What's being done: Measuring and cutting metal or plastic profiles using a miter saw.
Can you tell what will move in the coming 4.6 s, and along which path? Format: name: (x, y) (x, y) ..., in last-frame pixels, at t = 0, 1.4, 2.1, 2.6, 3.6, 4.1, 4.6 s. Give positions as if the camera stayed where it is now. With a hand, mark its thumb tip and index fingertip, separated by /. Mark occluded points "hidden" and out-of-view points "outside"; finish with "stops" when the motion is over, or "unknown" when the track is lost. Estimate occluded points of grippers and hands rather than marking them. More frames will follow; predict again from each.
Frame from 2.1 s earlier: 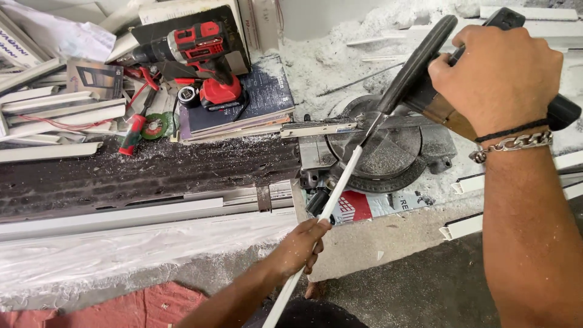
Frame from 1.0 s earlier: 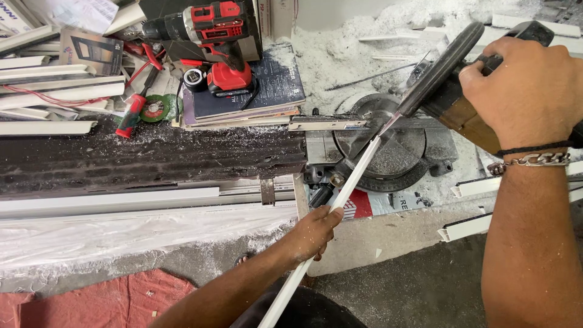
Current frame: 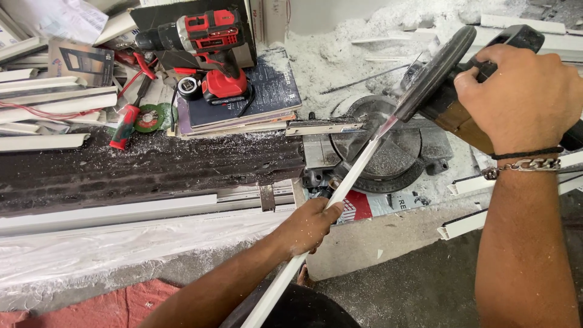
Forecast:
black and yellow miter saw: (448, 98) (454, 94) (458, 114) (458, 114) (458, 114) (451, 95) (437, 97)
short white plastic profile: (316, 230) (339, 213) (249, 178) (190, 120) (141, 117) (294, 212) (298, 215)
left hand: (341, 204)/(335, 221) (362, 207)/(349, 221) (275, 189)/(284, 175) (182, 136)/(197, 107) (116, 95)/(160, 86) (300, 208)/(302, 187) (320, 191)/(319, 176)
right hand: (474, 73)/(490, 64) (485, 64)/(505, 52) (315, 240)/(321, 188) (276, 241)/(273, 229) (308, 255)/(307, 261) (434, 107)/(480, 89) (449, 91)/(473, 86)

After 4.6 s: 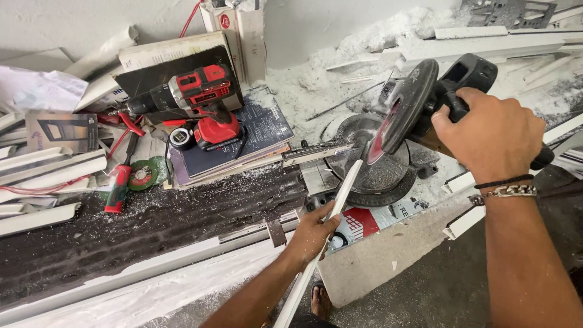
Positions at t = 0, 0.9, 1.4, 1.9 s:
left hand: (339, 217)/(332, 200) (341, 215)/(333, 197) (342, 213)/(339, 194) (343, 210)/(343, 193)

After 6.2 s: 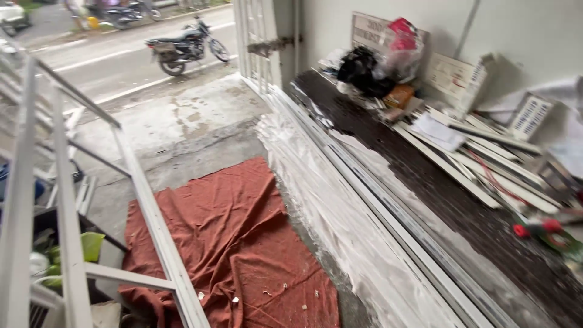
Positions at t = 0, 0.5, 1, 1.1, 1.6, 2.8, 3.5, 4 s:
long white plastic profile: hidden (503, 228) (496, 278) (539, 314) (582, 280) outside outside outside

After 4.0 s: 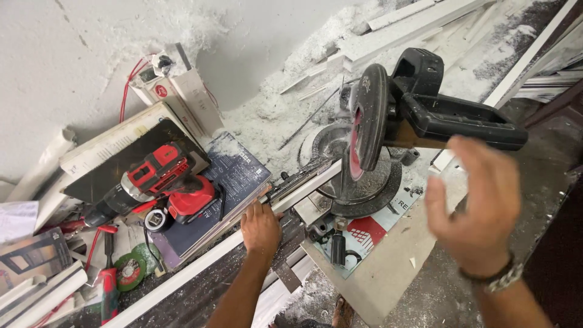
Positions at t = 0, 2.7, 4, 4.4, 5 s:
black and yellow miter saw: (408, 114) (408, 114) (408, 114) (408, 114) (393, 125)
long white plastic profile: (223, 248) hidden (219, 317) (177, 312) (188, 278)
right hand: (434, 173)/(447, 153) outside (577, 195)/(571, 175) unknown

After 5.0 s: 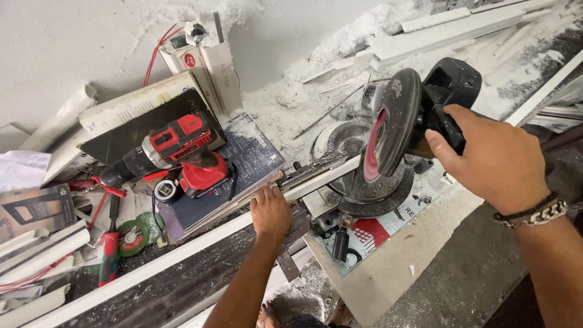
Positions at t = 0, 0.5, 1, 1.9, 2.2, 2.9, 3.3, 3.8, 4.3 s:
right hand: (428, 140)/(452, 115) (429, 137)/(445, 119) (425, 152)/(441, 137) (419, 157)/(435, 141) (422, 155)/(439, 139) (420, 161)/(437, 143) (421, 159)/(438, 143) (425, 163)/(439, 146) (422, 164)/(437, 147)

